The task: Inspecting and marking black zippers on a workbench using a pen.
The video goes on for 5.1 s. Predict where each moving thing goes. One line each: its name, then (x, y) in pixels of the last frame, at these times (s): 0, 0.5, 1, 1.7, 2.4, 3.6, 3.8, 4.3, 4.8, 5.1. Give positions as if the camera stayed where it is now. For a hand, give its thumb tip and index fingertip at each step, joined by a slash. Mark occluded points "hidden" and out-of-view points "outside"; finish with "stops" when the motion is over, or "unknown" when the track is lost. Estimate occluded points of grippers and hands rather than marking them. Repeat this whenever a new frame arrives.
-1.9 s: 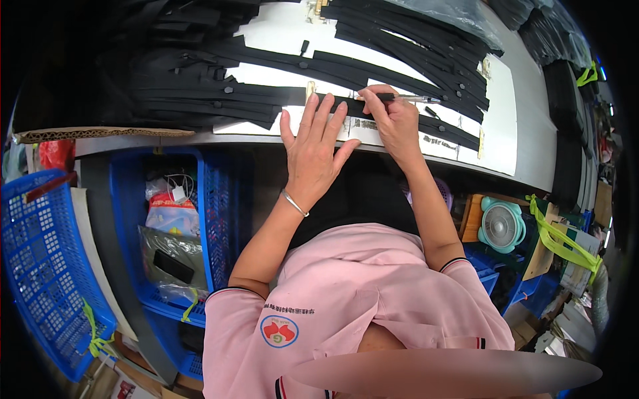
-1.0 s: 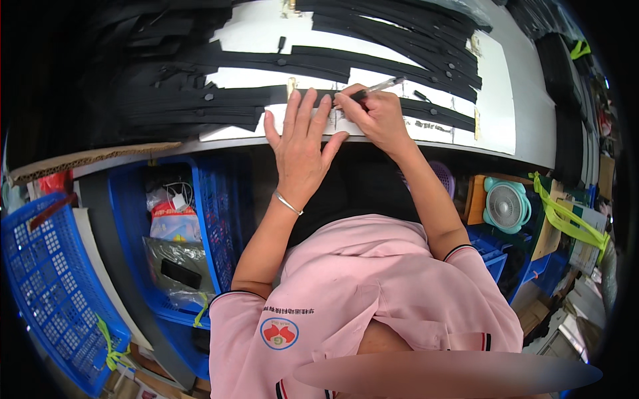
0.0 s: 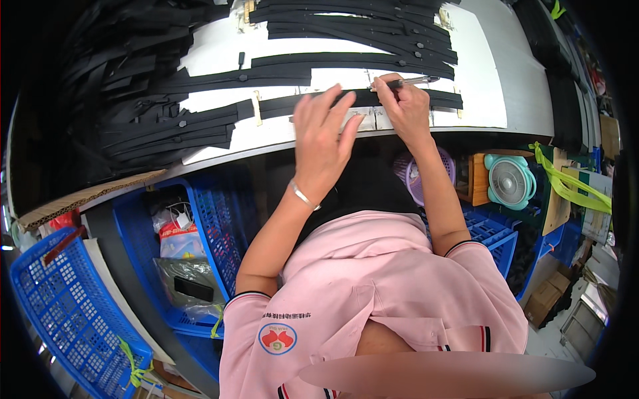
black and clear pen: (404, 83) (402, 87) (471, 98) (453, 97) (471, 107) (422, 164) (448, 151) (456, 144) (385, 89) (352, 86)
black zipper: (361, 98) (361, 97) (367, 97) (367, 102) (360, 98) (360, 56) stops
black zipper: (220, 81) (220, 81) (220, 81) (220, 81) (220, 81) (350, 98) (366, 99) (363, 99) (356, 98) (352, 97)
left hand: (354, 120)/(348, 96) (361, 106)/(359, 101) (357, 106)/(355, 101) (415, 105)/(416, 98) (348, 96)/(361, 77) (383, 118)/(386, 98) (369, 126)/(368, 98) (315, 135)/(296, 103) (320, 132)/(300, 101) (322, 132)/(294, 101)
right hand: (374, 84)/(376, 86) (373, 92)/(376, 98) (441, 87)/(435, 91) (430, 90)/(430, 92) (443, 91)/(435, 93) (407, 122)/(416, 103) (432, 117)/(441, 97) (442, 114)/(448, 97) (340, 87)/(332, 80) (311, 93)/(312, 91)

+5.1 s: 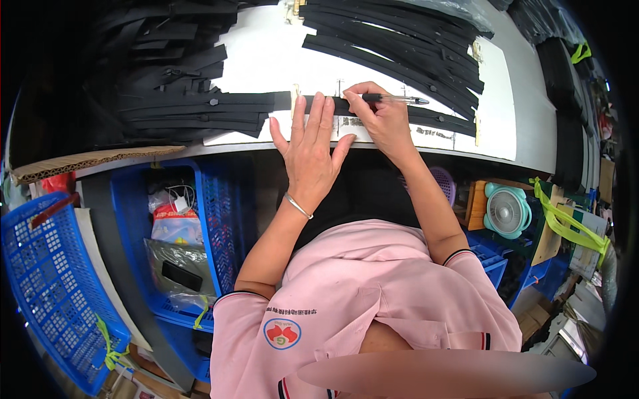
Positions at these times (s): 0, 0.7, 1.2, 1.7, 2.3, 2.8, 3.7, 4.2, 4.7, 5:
black and clear pen: (387, 99) (379, 98) (437, 110) (436, 106) (433, 105) (430, 113) (475, 118) (470, 119) (490, 122) (487, 131)
black zipper: (389, 110) (389, 111) (391, 112) (392, 111) (394, 112) (397, 111) (394, 112) (394, 112) (395, 108) (382, 83)
left hand: (350, 138)/(328, 102) (349, 137)/(329, 102) (348, 137)/(327, 102) (347, 137)/(326, 102) (397, 118)/(397, 113) (394, 118)/(394, 114) (435, 126)/(437, 120) (437, 125)/(438, 120) (435, 123)/(439, 116) (422, 94)/(431, 67)
right hand: (348, 97)/(347, 96) (346, 107)/(348, 110) (398, 101)/(395, 101) (409, 101)/(408, 104) (407, 103)/(408, 103) (404, 113)/(406, 115) (454, 110)/(451, 113) (452, 114)/(448, 118) (466, 114)/(459, 118) (467, 121)/(459, 124)

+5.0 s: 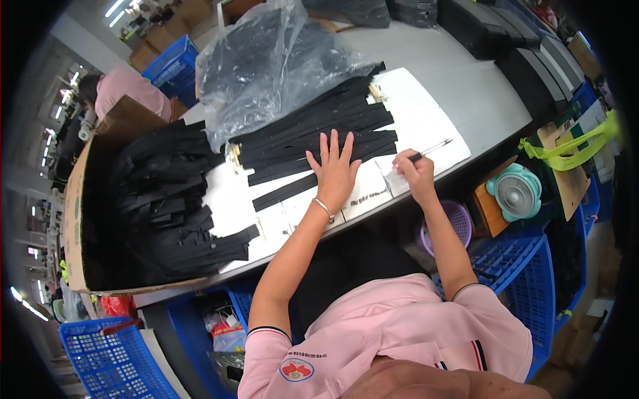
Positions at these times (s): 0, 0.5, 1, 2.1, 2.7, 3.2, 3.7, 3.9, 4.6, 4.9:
black and clear pen: (423, 153) (421, 148) (425, 146) (399, 211) (423, 194) (345, 185) (316, 192) (314, 193) (337, 185) (361, 168)
black zipper: (324, 176) (305, 135) (305, 140) stops
black zipper: hidden hidden (210, 246) (311, 198) (332, 195) (329, 196) (326, 199) (326, 199) (329, 196) (332, 195)
bunch of black zippers: (313, 130) (299, 118) (299, 126) stops
left hand: (358, 164)/(350, 137) (344, 128)/(332, 100) (248, 249)/(238, 224) (340, 217)/(317, 193) (311, 237)/(278, 218) stops
right hand: (400, 159)/(396, 166) (396, 156)/(393, 161) (398, 150)/(395, 154) (384, 193)/(379, 174) (412, 177)/(409, 161) (315, 191)/(309, 184) (294, 203)/(293, 201) (293, 205)/(293, 201) (312, 201)/(311, 204) (339, 178)/(340, 182)

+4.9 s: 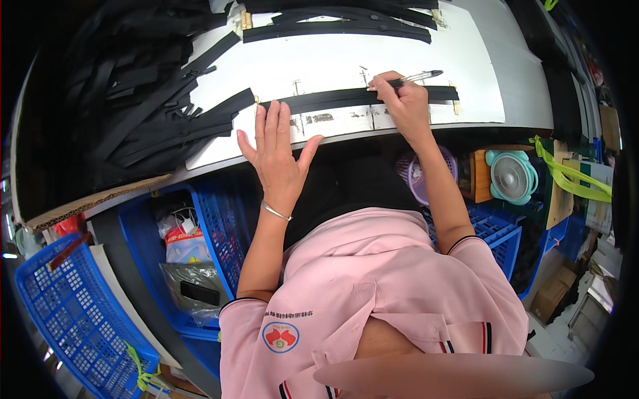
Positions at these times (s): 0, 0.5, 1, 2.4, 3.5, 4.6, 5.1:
black and clear pen: (405, 80) (401, 80) (397, 84) (448, 86) (469, 96) (439, 100) (425, 150)
black zipper: (359, 97) (359, 97) (357, 96) (359, 99) (354, 69) (335, 48) (335, 48)
black zipper: hidden hidden hidden hidden hidden (295, 102) (320, 99)
left hand: (319, 139)/(284, 107) (343, 123)/(329, 95) (355, 105)/(354, 99) (412, 99)/(414, 94) (390, 89)/(384, 67) (351, 117)/(350, 98) (373, 136)/(358, 98)
right hand: (376, 80)/(373, 85) (372, 81)/(372, 84) (371, 89)/(370, 96) (426, 81)/(423, 83) (446, 83)/(436, 84) (422, 79)/(424, 67) (408, 125)/(410, 99)

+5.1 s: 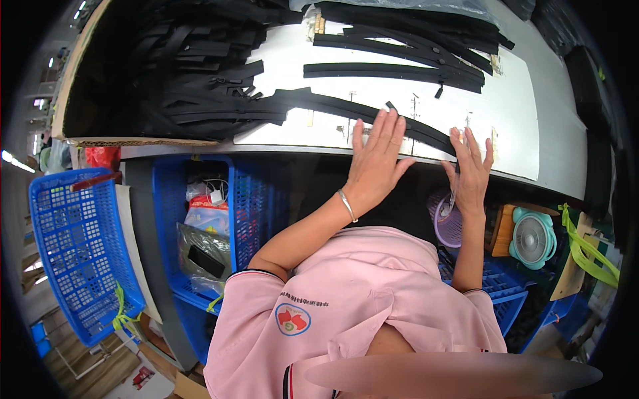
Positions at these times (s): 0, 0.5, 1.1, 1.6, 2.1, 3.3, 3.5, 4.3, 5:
black and clear pen: (454, 188) (474, 186) (487, 176) (403, 108) (394, 111) (453, 122) (450, 122) (446, 124) (507, 149)
black zipper: (371, 115) (397, 122) (409, 125) (410, 125) hidden (408, 126) stops
left hand: (410, 161)/(405, 122) (403, 161)/(393, 120) (363, 156)/(343, 116) (366, 156)/(344, 117) unknown
right hand: (446, 160)/(452, 136) (466, 165)/(477, 142) (475, 155)/(483, 135) (372, 106)/(368, 106) (362, 110)/(363, 110) (426, 114)/(424, 117) (423, 115)/(423, 120) (420, 121)/(419, 127) (487, 133)/(478, 134)

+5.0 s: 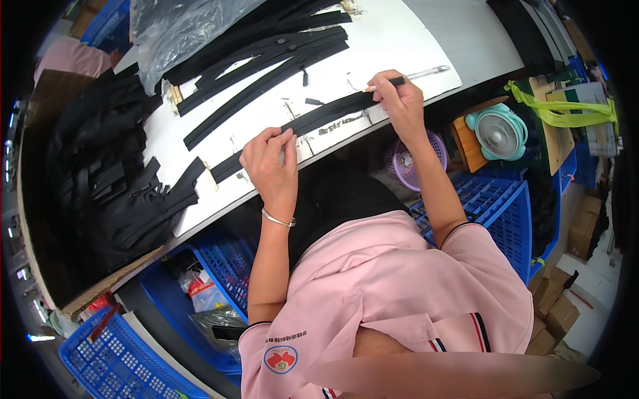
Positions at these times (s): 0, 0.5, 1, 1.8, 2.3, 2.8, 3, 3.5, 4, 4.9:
black and clear pen: (407, 79) (394, 80) (390, 83) (388, 82) (419, 88) (416, 88) (414, 88) (407, 89) (402, 102) (402, 131)
black zipper: (303, 124) (301, 128) (300, 130) (300, 127) (295, 97) (287, 86) stops
black zipper: hidden hidden hidden hidden hidden hidden hidden (156, 196) (201, 175) (296, 124)
left hand: (292, 140)/(289, 134) (348, 110)/(347, 103) unknown
right hand: (376, 79)/(370, 86) (365, 83)/(361, 87) (362, 85)/(361, 87) (365, 91)/(365, 99) (392, 84)/(384, 89) (385, 80)/(377, 79) (382, 80)/(375, 78) (373, 83)/(369, 83) (370, 84)/(366, 77) (389, 104)/(384, 90)

